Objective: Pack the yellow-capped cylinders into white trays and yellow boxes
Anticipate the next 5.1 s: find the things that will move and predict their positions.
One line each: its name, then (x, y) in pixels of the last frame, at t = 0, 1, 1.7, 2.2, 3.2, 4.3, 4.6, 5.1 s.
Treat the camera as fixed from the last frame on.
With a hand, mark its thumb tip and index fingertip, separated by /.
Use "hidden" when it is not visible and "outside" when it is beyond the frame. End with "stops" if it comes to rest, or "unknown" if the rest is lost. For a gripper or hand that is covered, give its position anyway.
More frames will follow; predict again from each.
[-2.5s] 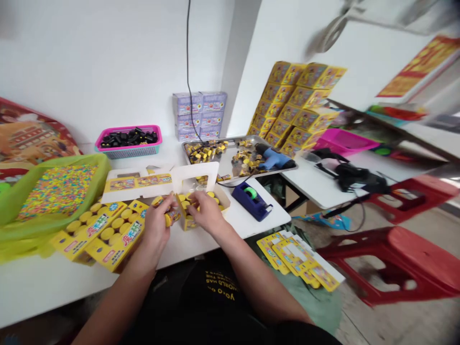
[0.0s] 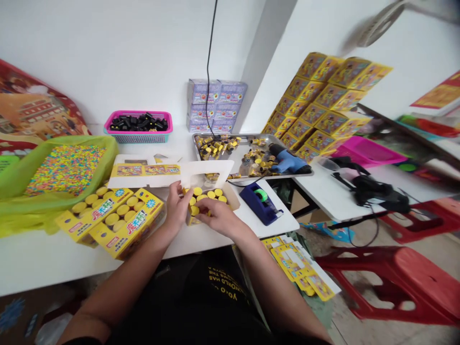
handful of yellow-capped cylinders: hidden hidden (255, 167) (214, 202) hidden hidden hidden hidden
handful of yellow-capped cylinders: hidden hidden hidden hidden hidden hidden (256, 155) (227, 207)
left hand: (192, 189)/(183, 183) (192, 197)/(192, 192) (190, 195)/(185, 188) (195, 199)/(188, 189) (188, 196)/(190, 196) (189, 193)/(191, 190) (184, 194)/(183, 186) (224, 210)/(226, 192)
right hand: (197, 217)/(194, 212) (248, 154)/(251, 154) (244, 175)/(249, 170) (208, 213)/(210, 209) (242, 157)/(242, 163) (221, 155)/(223, 152) (251, 145)/(248, 151) (227, 193)/(220, 200)

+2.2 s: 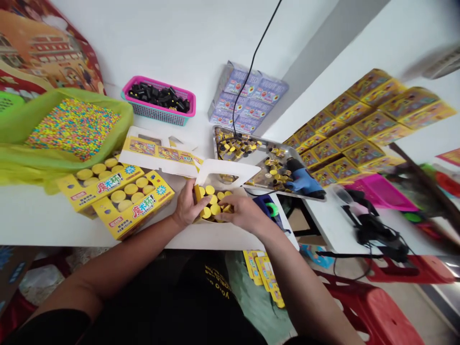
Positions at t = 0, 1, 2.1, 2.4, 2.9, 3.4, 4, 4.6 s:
handful of yellow-capped cylinders: hidden hidden hidden (285, 166) (247, 217) (260, 205) (261, 211) (245, 206)
left hand: (208, 196)/(201, 183) (200, 190)/(201, 191) (203, 188)/(204, 184) (198, 188)/(196, 178) (244, 219)/(251, 201) (242, 190)/(236, 182) (250, 217)/(257, 205) (237, 212)/(237, 208)
right hand: (217, 213)/(220, 209) (273, 165)/(270, 171) (239, 154)/(241, 151) (284, 154)/(276, 159) (251, 202)/(238, 206) (270, 181)/(253, 191) (282, 194)/(263, 203) (256, 201)/(259, 197)

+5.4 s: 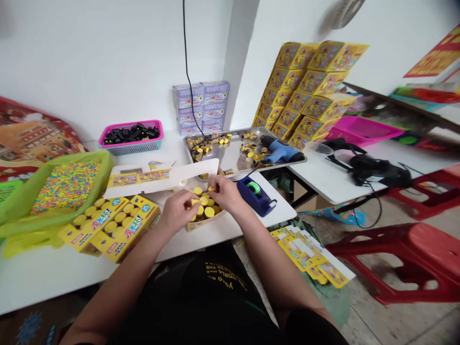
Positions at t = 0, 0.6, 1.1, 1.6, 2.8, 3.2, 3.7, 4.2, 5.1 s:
yellow display box with window lid: (203, 206) (201, 205) (203, 206) (200, 202) (187, 209) (187, 209) (187, 209) (187, 209) (197, 200)
left hand: (197, 204)/(198, 204) (177, 196)/(174, 194) (181, 193)/(185, 195) (178, 195)/(178, 189) (186, 195)/(182, 193) (185, 197)/(181, 195) (187, 198)/(183, 197) (202, 190)/(199, 192) (179, 192)/(182, 192)
right hand: (211, 194)/(213, 190) (212, 185)/(214, 185) (228, 171)/(229, 168) (214, 166)/(221, 163) (223, 198)/(218, 193) (220, 204)/(217, 200) (213, 199)/(211, 193) (202, 199)/(202, 193) (241, 160)/(242, 162)

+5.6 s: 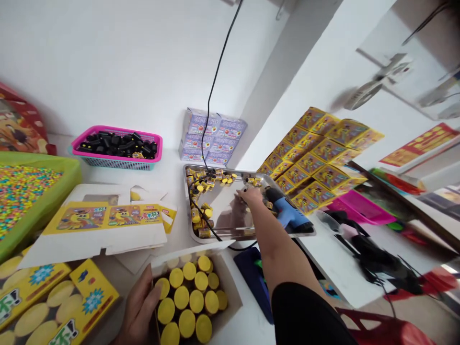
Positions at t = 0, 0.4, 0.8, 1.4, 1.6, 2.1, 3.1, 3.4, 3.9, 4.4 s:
yellow display box with window lid: (188, 299) (183, 311) (178, 314) outside stops
handful of yellow-capped cylinders: hidden (219, 203) (243, 204) (189, 332) (177, 318) (181, 314) (148, 339) outside (182, 326) outside
left hand: (161, 279)/(168, 264) (153, 281)/(156, 296) (147, 277)/(156, 276) (172, 325)/(186, 296) (171, 281)/(183, 283) unknown
right hand: (239, 190)/(247, 191) (220, 198)/(220, 195) (234, 194)/(238, 193) (183, 328)/(187, 314) (174, 340)/(164, 309) (181, 335)/(184, 303) (217, 285)/(213, 272) (214, 282)/(204, 272) outside/(192, 306) (219, 321)/(211, 296)

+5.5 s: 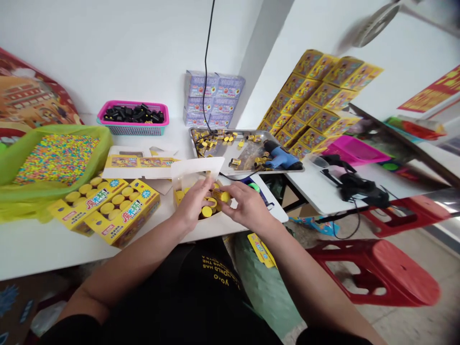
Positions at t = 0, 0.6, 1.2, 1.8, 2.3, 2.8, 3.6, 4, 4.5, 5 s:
yellow display box with window lid: (200, 199) (200, 201) (203, 209) (200, 227) (201, 217) (200, 222) (202, 218) (204, 217) (199, 218) (200, 212)
left hand: (209, 175)/(216, 186) (187, 212)/(172, 190) (181, 200)/(183, 191) (182, 198)/(186, 205) (172, 229)/(173, 197) (175, 231)/(180, 221) (193, 262)/(192, 214) (196, 237)/(192, 208) (196, 251)/(186, 205) (197, 234)/(187, 196)
right hand: (221, 202)/(216, 193) (223, 190)/(221, 185) (220, 228)/(226, 193) (227, 213)/(211, 209) (236, 218)/(220, 206) (218, 214)/(218, 201) (218, 241)/(213, 213) (218, 231)/(214, 208) (221, 225)/(213, 214) (188, 225)/(181, 222)

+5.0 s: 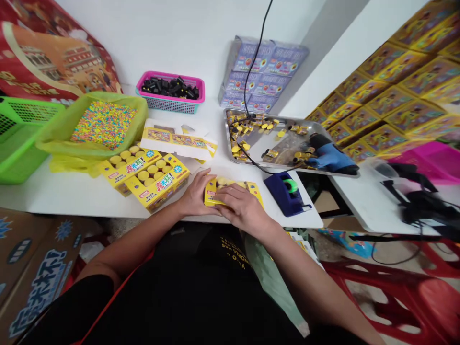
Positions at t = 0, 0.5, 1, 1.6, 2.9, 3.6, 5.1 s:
yellow display box with window lid: (231, 195) (231, 195) (231, 194) (231, 195) (232, 195) (233, 195) (237, 180)
left hand: (221, 215)/(217, 177) (217, 217)/(216, 175) (215, 219)/(215, 173) (222, 216)/(224, 191) (223, 210)/(222, 179) (222, 218)/(222, 178) (234, 195)/(248, 194)
right hand: (216, 205)/(210, 200) (220, 204)/(212, 202) (219, 204)/(213, 203) (233, 208)/(223, 203) (245, 212)/(236, 201) (246, 211)/(238, 201) (298, 195)/(303, 202)

